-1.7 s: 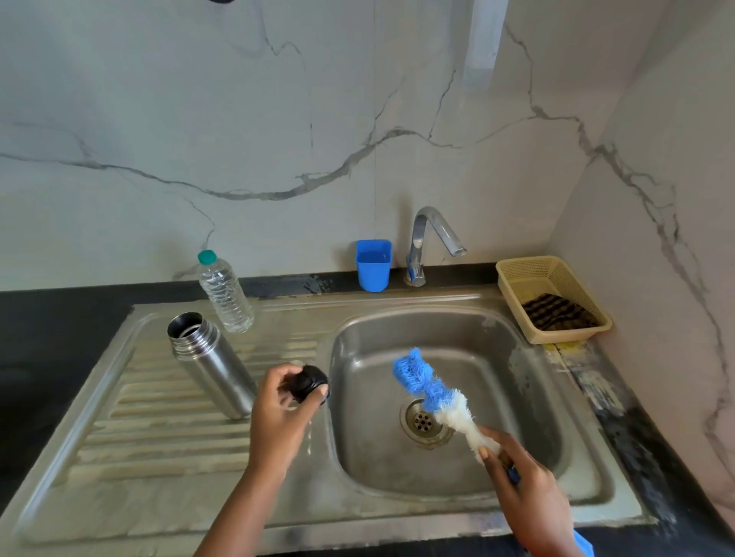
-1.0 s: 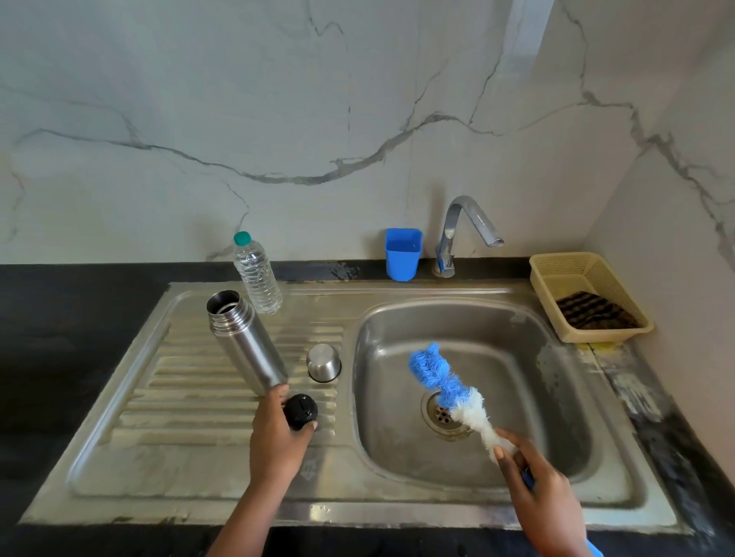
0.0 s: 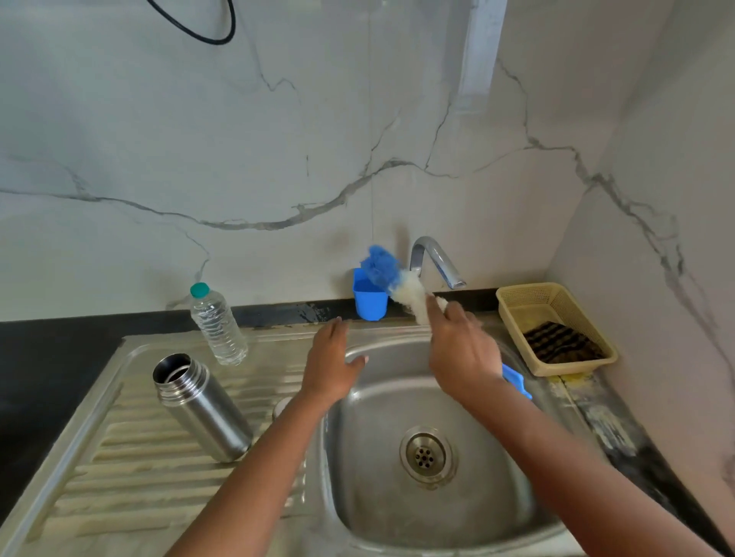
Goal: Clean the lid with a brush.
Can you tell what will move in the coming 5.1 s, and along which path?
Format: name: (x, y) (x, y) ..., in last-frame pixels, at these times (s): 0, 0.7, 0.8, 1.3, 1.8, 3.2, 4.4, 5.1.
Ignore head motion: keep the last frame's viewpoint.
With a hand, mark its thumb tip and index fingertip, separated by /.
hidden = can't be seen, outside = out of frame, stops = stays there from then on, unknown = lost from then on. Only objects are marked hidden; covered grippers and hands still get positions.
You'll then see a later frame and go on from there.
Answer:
blue and white bottle brush: (417, 297) (395, 278) (398, 275) (409, 282) (420, 309) (447, 434) (450, 441) (458, 424)
steel cup-shaped thermos lid: (281, 408) hidden hidden hidden (311, 395) (350, 387) (358, 371) (368, 389)
left hand: (365, 353)/(346, 317) (383, 335)/(368, 292) (384, 333)/(369, 291) (328, 415)/(310, 378) (313, 408)/(308, 381) (351, 386)/(360, 384) (342, 378)/(352, 383) (352, 379)/(359, 382)
right hand: (440, 335)/(433, 288) (414, 291)/(409, 275) (419, 293)/(414, 275) (437, 316)/(425, 273) (453, 358)/(441, 312) (495, 484)/(464, 444) (497, 500)/(470, 458) (506, 494)/(476, 444)

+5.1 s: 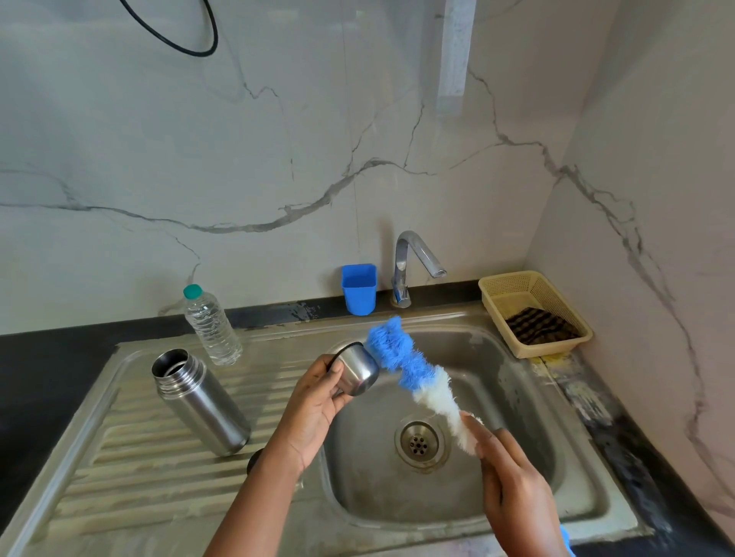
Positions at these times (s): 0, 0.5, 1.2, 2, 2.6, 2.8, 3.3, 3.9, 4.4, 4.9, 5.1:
blue and white bottle brush: (443, 401) (438, 416) (449, 405) (453, 414) (453, 397) (447, 416) (451, 396) (399, 285) (375, 277) (394, 287) (400, 292)
steel cup-shaped thermos lid: (356, 369) (354, 373) (361, 357) (360, 350) (378, 368) (359, 356) (375, 364) (371, 376) (353, 387) (348, 392) (350, 397)
left hand: (343, 364)/(349, 367) (350, 376)/(352, 361) (352, 368)/(356, 362) (352, 369)/(370, 361) (365, 384)/(375, 379) (360, 384)/(370, 375) (368, 376)/(379, 375) (371, 375)/(374, 390) (356, 388)/(355, 398) (360, 395)/(338, 395) (361, 401)/(337, 381)
right hand: (489, 461)/(459, 417) (490, 470)/(455, 427) (491, 464)/(467, 423) (491, 470)/(466, 427) (496, 452)/(470, 411) (495, 467)/(465, 423) (491, 447)/(467, 407) (433, 313)/(411, 277) (398, 289)/(391, 279) (422, 320)/(408, 289) (437, 333)/(418, 295)

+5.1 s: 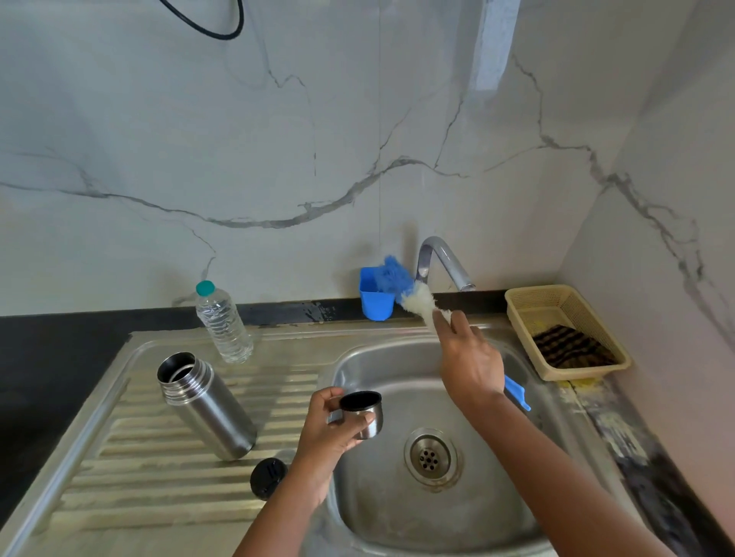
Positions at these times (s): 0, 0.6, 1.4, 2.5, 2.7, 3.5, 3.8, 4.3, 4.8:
blue and white bottle brush: (423, 304) (438, 403) (425, 442) (441, 406) (440, 415) (432, 431) (439, 404) (445, 412) (430, 442)
steel cup-shaped thermos lid: (362, 415) (342, 381) (361, 378) (356, 376) (361, 370) (358, 370) (358, 373) (357, 379) (359, 395)
left hand: (375, 421)/(349, 395) (338, 379)/(333, 368) (357, 380)/(358, 360) (338, 354)/(366, 370) (347, 376)/(356, 350) (350, 347)/(351, 368) (357, 348)/(375, 365) (351, 369)/(355, 361) (356, 386)/(357, 385)
right hand: (460, 352)/(442, 309) (479, 447)/(464, 421) (465, 485)/(441, 459) (520, 432)/(465, 408) (504, 451)/(456, 416) (489, 472)/(456, 441) (514, 432)/(462, 416) (512, 449)/(463, 426) (486, 475)/(451, 449)

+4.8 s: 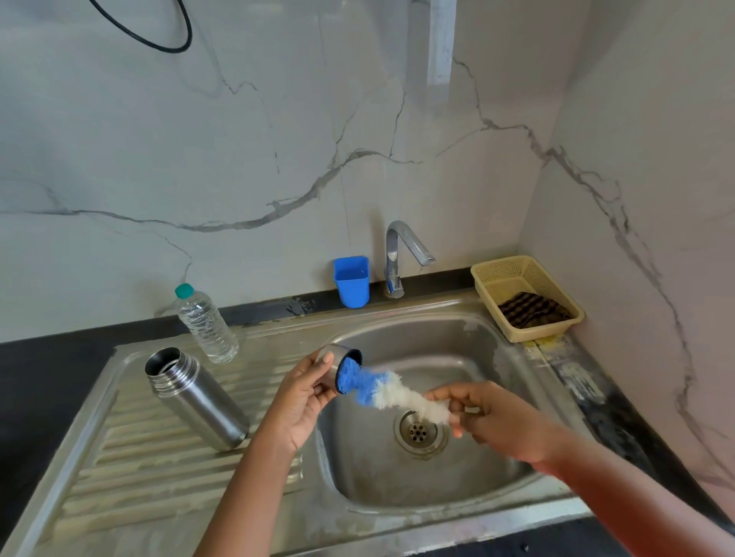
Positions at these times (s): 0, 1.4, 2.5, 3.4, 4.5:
blue and white bottle brush: (402, 396) (410, 373) (414, 389) (439, 400) (358, 263)
steel cup-shaped thermos lid: (338, 368) (330, 373) (335, 360) (328, 382) (335, 398)
left hand: (333, 360)/(335, 360) (330, 368)/(333, 358) (333, 369)/(331, 337) (344, 397)/(331, 364) (353, 409)/(332, 379)
right hand: (453, 418)/(420, 398) (468, 364)/(422, 359) (458, 400)/(428, 382) (484, 409)/(449, 391) (373, 254)/(363, 245)

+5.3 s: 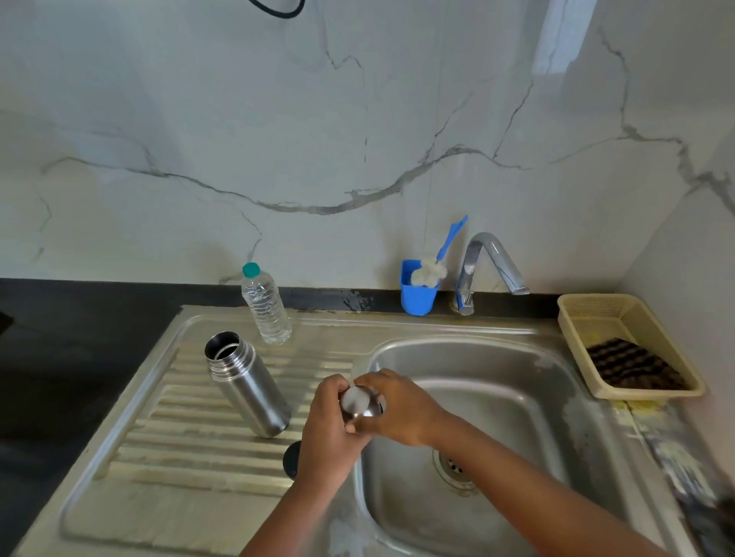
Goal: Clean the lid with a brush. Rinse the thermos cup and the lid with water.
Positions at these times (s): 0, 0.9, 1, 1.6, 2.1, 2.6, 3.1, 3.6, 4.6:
steel cup-shaped thermos lid: (361, 405) (310, 399) (309, 399) hidden hidden (319, 398) stops
steel thermos flask: (248, 386) (248, 386) (248, 386) (248, 385) (299, 357) (411, 379) (431, 395) (420, 407) (458, 383)
left hand: (380, 415)/(355, 391) (308, 429)/(294, 394) (303, 428)/(293, 397) (255, 408)/(222, 373) (302, 379)/(267, 333) (433, 397)/(404, 354) (455, 408)/(430, 358) (446, 422)/(416, 381) (485, 393)/(458, 349)
right hand: (347, 425)/(349, 383) (318, 409)/(307, 377) (313, 410)/(307, 373) (243, 403)/(239, 348) (289, 378)/(296, 311) (411, 388)/(419, 345) (478, 305)/(478, 308) (469, 295)/(469, 301) (512, 332)/(505, 329)

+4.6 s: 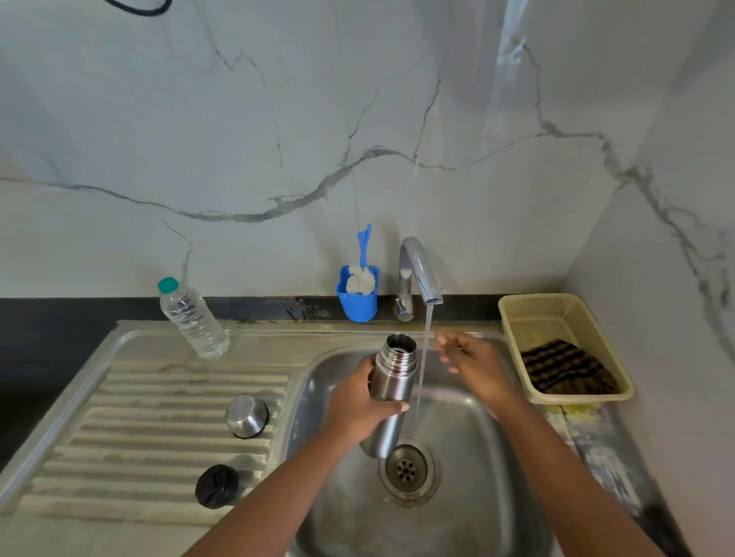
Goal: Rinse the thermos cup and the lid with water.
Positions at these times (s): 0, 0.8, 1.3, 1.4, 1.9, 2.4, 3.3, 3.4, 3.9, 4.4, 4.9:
steel thermos flask: (389, 395) (418, 382) (419, 382) (420, 381) (427, 370) (429, 382) (407, 470) (407, 467) (425, 450) (440, 404) (441, 388)
left hand: (409, 407)/(386, 361) (434, 392)/(415, 349) (435, 387)/(417, 348) (437, 386)/(419, 349) (446, 415)/(395, 338) (432, 420)/(380, 350) (423, 372)/(415, 354) (424, 373)/(418, 355) (422, 370)/(415, 355) (445, 347)/(432, 329) (443, 343)/(426, 323)
right hand: (437, 341)/(433, 337) (403, 382)/(424, 339) (406, 377)/(425, 338) (407, 378)/(425, 338) (409, 374)/(426, 340) (409, 374)/(421, 347) (419, 419)/(425, 448) (422, 418)/(423, 455) (405, 408)/(436, 355) (415, 375)/(450, 315) (422, 391)/(445, 357)

